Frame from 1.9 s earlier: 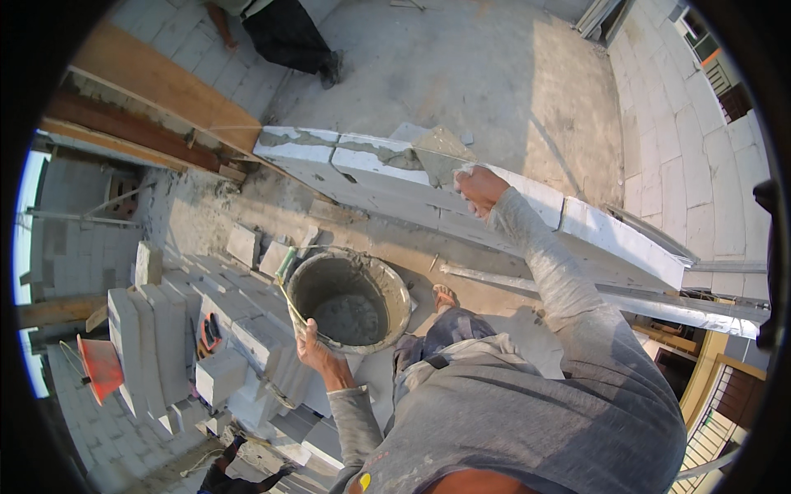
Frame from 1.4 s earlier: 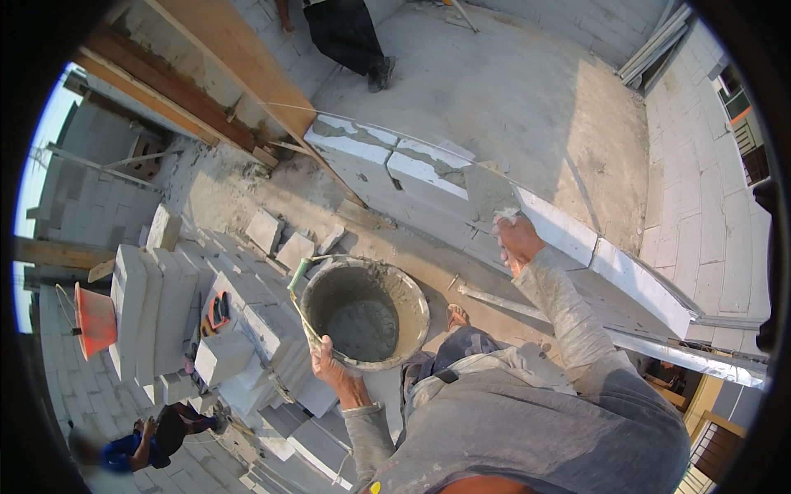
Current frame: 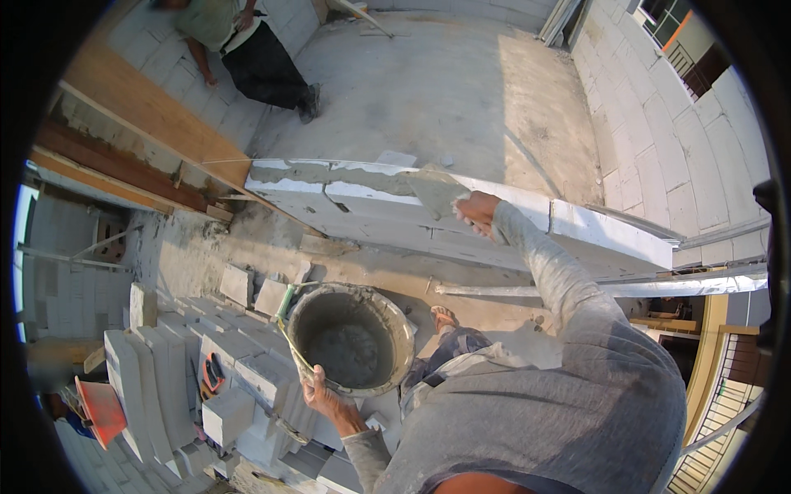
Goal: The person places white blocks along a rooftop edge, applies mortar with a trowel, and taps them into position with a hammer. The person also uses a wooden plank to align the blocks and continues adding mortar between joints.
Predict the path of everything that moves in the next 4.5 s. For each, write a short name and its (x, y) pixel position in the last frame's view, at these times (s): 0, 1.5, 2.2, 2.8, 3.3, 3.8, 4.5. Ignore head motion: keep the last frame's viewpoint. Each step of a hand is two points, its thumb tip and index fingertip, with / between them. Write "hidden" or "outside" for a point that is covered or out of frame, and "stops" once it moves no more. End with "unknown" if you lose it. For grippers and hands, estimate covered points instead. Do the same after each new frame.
mortar bucket with green handle: (347, 338) (381, 287) (360, 335) (325, 371) (308, 398) (300, 401) (284, 379)
mortar trowel: (440, 194) (394, 319) (486, 206) (459, 235) (405, 202) (444, 208) (268, 188)
left hand: (317, 367)/(311, 361) (341, 303)/(339, 324) (324, 358)/(318, 346) (294, 397)/(291, 389) (282, 420)/(277, 411) (276, 421)/(276, 419) (265, 409)/(263, 402)
right hand: (453, 203)/(462, 220) (437, 319)/(438, 337) (497, 250)/(504, 239) (461, 283)/(465, 278) (409, 214)/(401, 226) (446, 214)/(430, 216) (267, 198)/(264, 211)

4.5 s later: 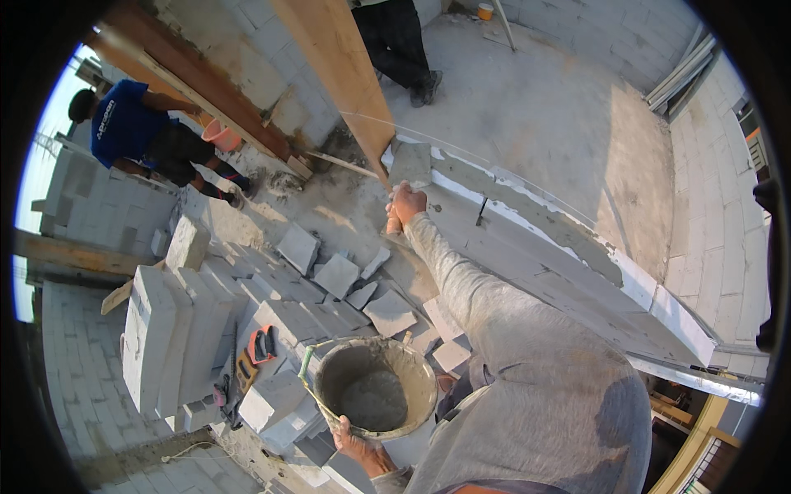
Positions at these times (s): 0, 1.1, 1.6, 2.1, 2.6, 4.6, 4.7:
mortar bucket with green handle: (374, 388) (370, 364) (370, 384) (367, 372) (381, 359) (400, 439) (402, 444)
mortar trowel: (409, 170) (538, 233) (442, 190) (408, 316) (407, 346) (428, 367) (429, 374)
left hand: (345, 418)/(338, 406) (336, 387)/(328, 377) (338, 406)/(332, 398) (340, 389)/(343, 405) (350, 378)/(350, 395) (396, 450)/(408, 463) (397, 457)/(410, 469)
right hand: (405, 181)/(395, 193) (543, 258)/(526, 256) (445, 226)/(433, 236) (437, 362)/(446, 352) (424, 384)/(435, 395) (446, 416)/(452, 397) (442, 425)/(445, 404)

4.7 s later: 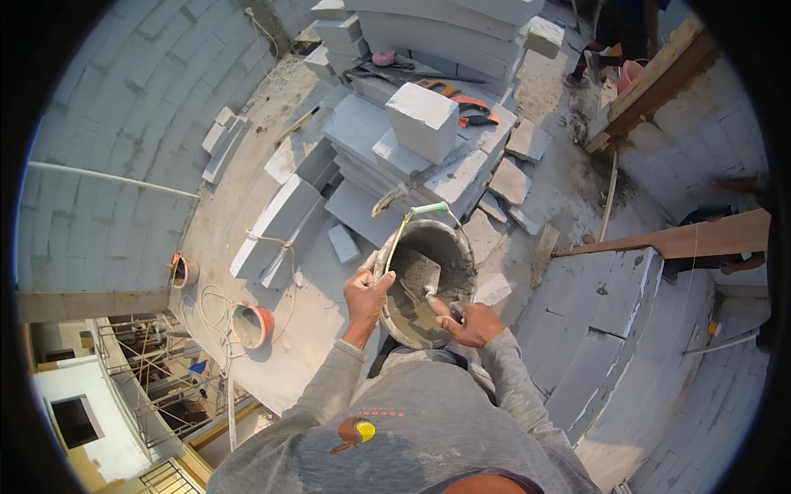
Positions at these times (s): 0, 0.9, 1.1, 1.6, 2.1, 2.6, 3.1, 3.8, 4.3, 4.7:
mortar bucket with green handle: (426, 283) (309, 302) (327, 315) (329, 306) stops
mortar trowel: (421, 278) (324, 294) stops
cut white block: (423, 121) (423, 121) (423, 121) (423, 121) (430, 124) (389, 210) (455, 326) outside outside outside
machete with pale handle: (395, 194) (395, 194) (395, 194) (395, 194) (475, 209) (491, 245) hidden hidden hidden hidden
left hand: (391, 274)/(375, 291) (325, 319)/(318, 321) (349, 329)/(344, 332) (373, 200)/(360, 175) (397, 131)/(423, 90) (378, 212)/(361, 183) (451, 341)/(467, 326) outside outside outside
right hand: (444, 322)/(460, 319) (472, 219)/(481, 219) (479, 199)/(489, 200) (400, 207)/(410, 224) (445, 269)/(451, 273) (463, 273)/(472, 280) (468, 366)/(468, 338) (363, 489)/(370, 479) (331, 451)/(332, 444) (332, 444)/(334, 436)

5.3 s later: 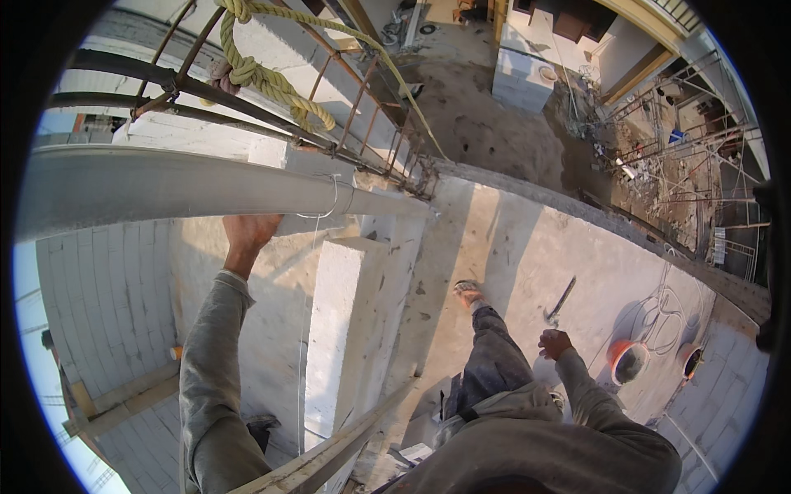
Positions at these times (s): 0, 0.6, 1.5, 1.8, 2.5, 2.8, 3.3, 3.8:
cut white block: (300, 167) (339, 179) (350, 185) (349, 184) (189, 423) outside (593, 442) (576, 372)
left hand: (286, 195)/(268, 189) (353, 220)/(318, 204) (361, 222)/(332, 200) (361, 219)/(329, 200) outside/(218, 462) outside (614, 450)/(609, 440) (594, 386)/(590, 368)
right hand: (540, 337)/(539, 335) (536, 329)/(537, 329) (356, 159)/(396, 78) (347, 168)/(395, 79) (495, 217)/(502, 208) (481, 313)/(488, 301) (497, 425)/(488, 422) (546, 417)/(549, 417)

